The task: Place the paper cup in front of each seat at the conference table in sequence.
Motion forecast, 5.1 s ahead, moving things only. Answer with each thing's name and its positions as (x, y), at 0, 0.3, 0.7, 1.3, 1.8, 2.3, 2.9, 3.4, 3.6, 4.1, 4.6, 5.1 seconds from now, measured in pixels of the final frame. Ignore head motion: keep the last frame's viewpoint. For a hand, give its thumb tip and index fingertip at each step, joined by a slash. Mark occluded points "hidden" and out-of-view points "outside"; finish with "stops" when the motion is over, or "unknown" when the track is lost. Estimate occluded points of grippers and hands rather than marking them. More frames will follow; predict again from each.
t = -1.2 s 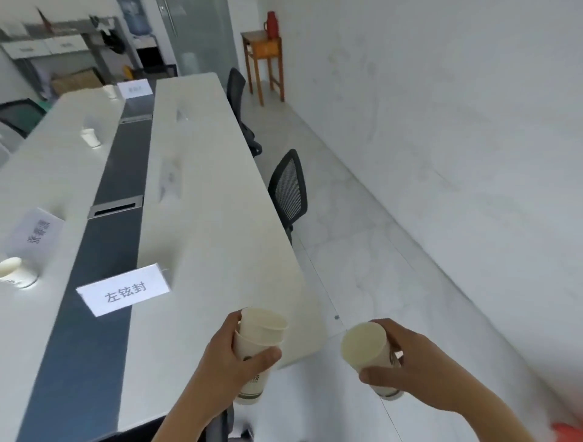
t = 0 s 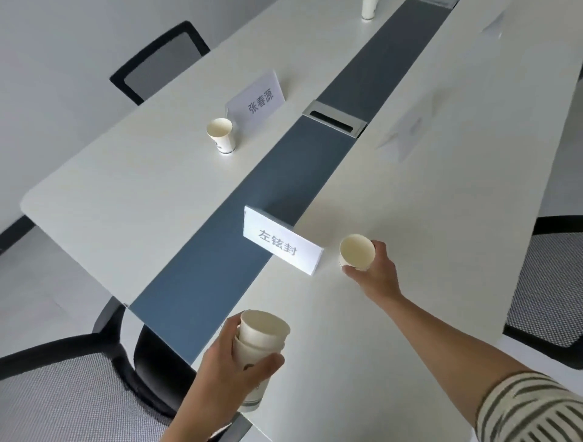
white paper cup: (262, 334) (274, 330) (402, 378) outside outside outside outside outside outside (496, 46) (423, 82) (422, 85)
white paper cup: (253, 372) (264, 366) (386, 418) outside outside outside outside outside outside outside (523, 89) (519, 63)
left hand: (282, 360)/(261, 325) (289, 355)/(272, 316) (426, 434)/(401, 351) outside outside outside outside outside outside outside/(579, 68) (527, 74)/(488, 95) (533, 45)/(485, 67)
right hand: (343, 268)/(365, 246) (348, 273)/(369, 248) (434, 352)/(432, 351) outside outside outside outside outside outside (506, 50)/(487, 39) (431, 88)/(416, 75) (454, 70)/(430, 50)

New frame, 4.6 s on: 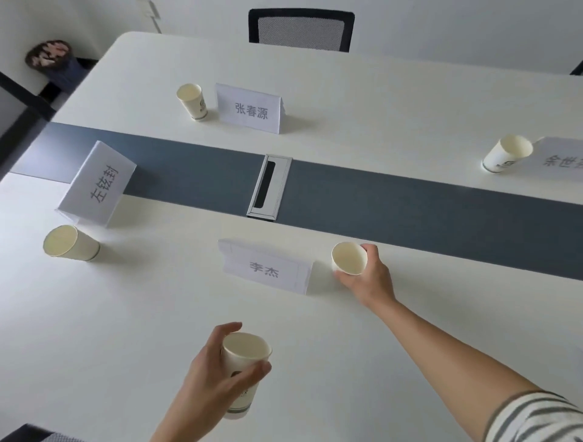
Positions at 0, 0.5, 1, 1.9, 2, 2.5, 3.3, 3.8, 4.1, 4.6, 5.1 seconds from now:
white paper cup: (242, 373) (280, 352) outside hidden hidden hidden hidden outside outside outside outside
left hand: (269, 372)/(247, 326) (307, 365)/(285, 306) outside unknown
right hand: (333, 272)/(357, 249) (357, 290)/(388, 246) outside unknown

